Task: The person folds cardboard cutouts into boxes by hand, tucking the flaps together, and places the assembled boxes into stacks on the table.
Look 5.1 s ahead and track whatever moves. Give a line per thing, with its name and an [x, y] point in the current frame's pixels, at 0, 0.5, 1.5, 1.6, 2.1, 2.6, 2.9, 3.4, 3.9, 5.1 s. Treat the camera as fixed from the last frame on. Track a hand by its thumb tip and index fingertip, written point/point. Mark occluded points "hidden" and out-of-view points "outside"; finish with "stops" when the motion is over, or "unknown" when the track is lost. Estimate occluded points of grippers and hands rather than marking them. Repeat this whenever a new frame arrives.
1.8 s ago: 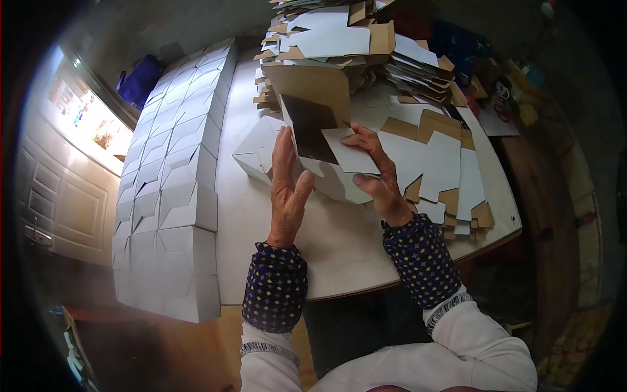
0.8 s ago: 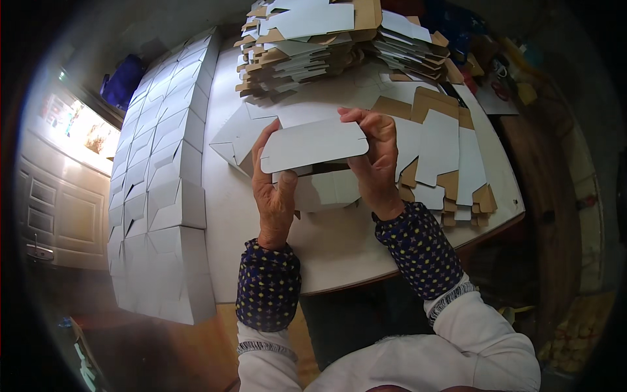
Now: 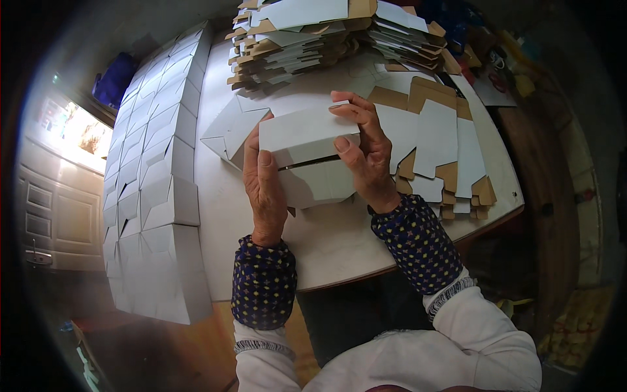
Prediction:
white cardboard box: [312, 159] [310, 161] [307, 160] [308, 160] [309, 159] [302, 162] [296, 165] [297, 168] [295, 174] [301, 175]
left hand: [264, 152]/[272, 123] [266, 147]/[274, 121] [276, 149]/[271, 126] [279, 150]/[272, 125] [300, 162]/[277, 125] [286, 155]/[259, 118] [280, 161]/[261, 121] [276, 161]/[278, 146] [282, 157]/[278, 140] [299, 176]/[258, 109]
right hand: [338, 145]/[331, 114] [334, 154]/[329, 127] [329, 158]/[326, 138] [328, 158]/[326, 137] [331, 156]/[329, 140] [315, 166]/[315, 127] [307, 175]/[307, 109] [301, 174]/[301, 122] [306, 176]/[296, 134] [314, 153]/[308, 125]

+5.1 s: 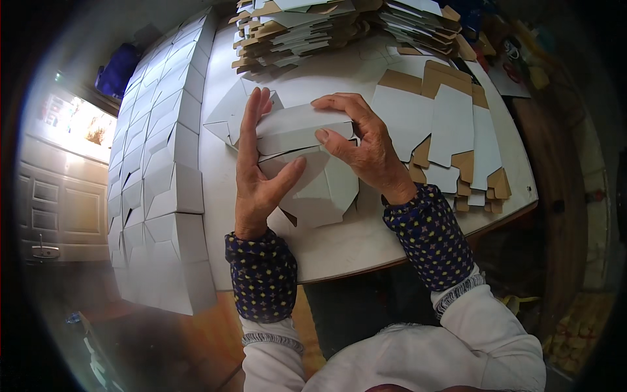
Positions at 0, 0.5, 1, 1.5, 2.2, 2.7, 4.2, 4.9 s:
white cardboard box: [308, 161] [311, 164] [308, 164] [313, 167] [320, 172] [322, 171] [330, 172] [333, 170]
left hand: [306, 162]/[262, 92] [280, 147]/[262, 100] [306, 155]/[267, 99] [318, 173]/[259, 94] unknown
right hand: [322, 137]/[316, 108] [323, 151]/[316, 134] [319, 157]/[314, 130] [335, 149]/[318, 109] [322, 159]/[319, 119] [327, 149]/[323, 119] [349, 151]/[324, 133] [340, 167]/[334, 147]

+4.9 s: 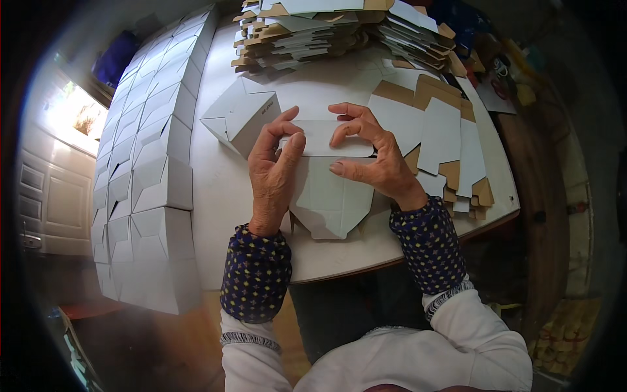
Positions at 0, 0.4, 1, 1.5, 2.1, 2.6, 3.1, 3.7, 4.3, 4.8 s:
white cardboard box: [328, 171] [325, 166] [299, 147] [294, 144] [290, 148] [290, 152] [285, 154] stops
left hand: [306, 140]/[301, 130] [305, 144]/[294, 131] [278, 140]/[256, 129] [281, 149]/[258, 115] [290, 151]/[293, 97] [296, 145]/[307, 102] [299, 139]/[290, 102] [295, 148]/[276, 114] [289, 154]/[272, 111] [310, 172]/[295, 121]
right hand: [336, 168]/[331, 150] [330, 155]/[338, 112] [290, 190]/[335, 110] [286, 199]/[323, 120] [285, 196]/[320, 124] [284, 196]/[318, 124] [283, 199]/[316, 126] [281, 202]/[315, 122] [281, 205]/[309, 125] [280, 206]/[310, 125]

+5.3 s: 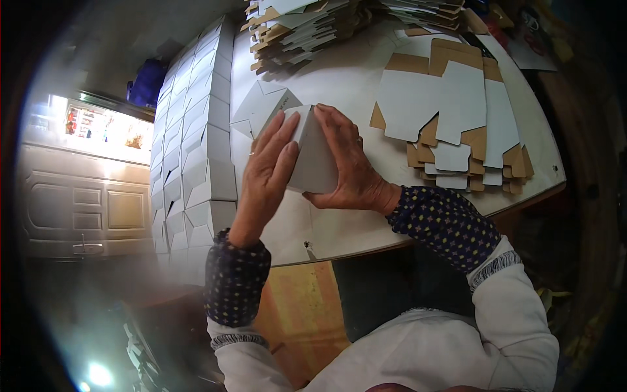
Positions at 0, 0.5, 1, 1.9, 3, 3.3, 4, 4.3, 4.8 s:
white cardboard box: [306, 152] [304, 158] [296, 173] [307, 160] [308, 161] [311, 164] [316, 165] stops
left hand: [293, 146]/[297, 118] [320, 176]/[293, 130] [278, 184]/[268, 144] [271, 176]/[265, 154] [276, 157]/[273, 130] [272, 161]/[271, 131] [293, 177]/[282, 144] [294, 164]/[290, 142] [290, 164]/[290, 139]
right hand: [307, 190]/[316, 110] [307, 197]/[316, 115] [316, 187]/[313, 110] [345, 115]/[338, 100] [328, 160]/[321, 129] [336, 149]/[327, 118] [344, 143]/[331, 110] stops

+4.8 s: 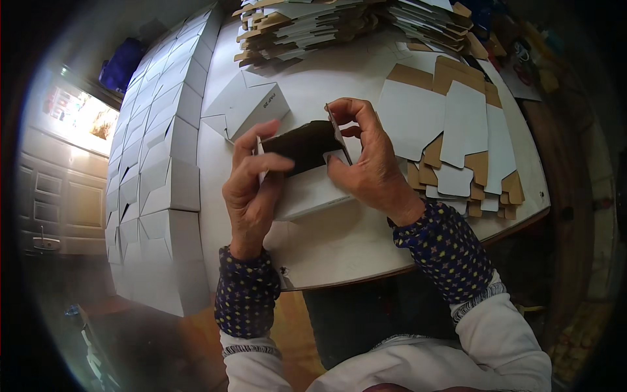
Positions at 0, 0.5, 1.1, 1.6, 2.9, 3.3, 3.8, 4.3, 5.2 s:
white cardboard box: [307, 174] [310, 170] [307, 176] [314, 177] [297, 180] [291, 190] [293, 155] [217, 172] [134, 155]
white cardboard box: [245, 106] [245, 106] [245, 106] [245, 106] [245, 106] [245, 106] [245, 106] [245, 106] [254, 119]
left hand: [273, 173]/[278, 141] [280, 169]/[281, 129] [283, 182]/[288, 136] [294, 184]/[299, 135] [292, 198]/[265, 125] [264, 169]/[264, 129] [322, 187]/[247, 136] [263, 198]/[167, 166] [254, 134]/[242, 98]
right hand: [333, 156]/[327, 109] [324, 165]/[312, 135] [325, 173]/[304, 142] [323, 169]/[302, 139] [313, 208]/[305, 119] [309, 229]/[300, 129] [300, 193]/[327, 108] [292, 215]/[295, 131] [295, 193]/[284, 139]

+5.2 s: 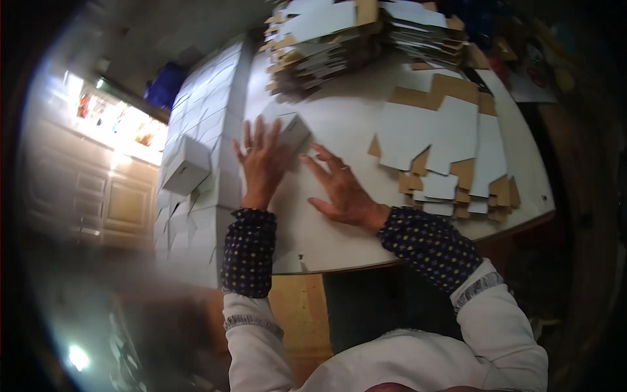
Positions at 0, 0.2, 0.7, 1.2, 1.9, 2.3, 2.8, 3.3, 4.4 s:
white cardboard box: [284, 139] [247, 133] [242, 134] stops
white and brown cardboard box cutout: [433, 125] [433, 125] [433, 127] [316, 102] [314, 126] [309, 136] [311, 153] [314, 177] [313, 179]
left hand: [284, 151]/[273, 123] [264, 140]/[248, 119] [360, 149]/[361, 130] [277, 153]/[278, 142] [293, 164]/[292, 147] [306, 164]/[291, 137] [288, 170]/[278, 132] [276, 170]/[298, 134] [282, 160]/[291, 133]
right hand: [315, 198]/[304, 157] [308, 193]/[301, 151] [312, 182]/[316, 140] [327, 169]/[342, 125] [361, 130]/[372, 101] [335, 173]/[345, 116] [328, 183]/[334, 147] [333, 175]/[345, 149] [349, 158]/[333, 140]

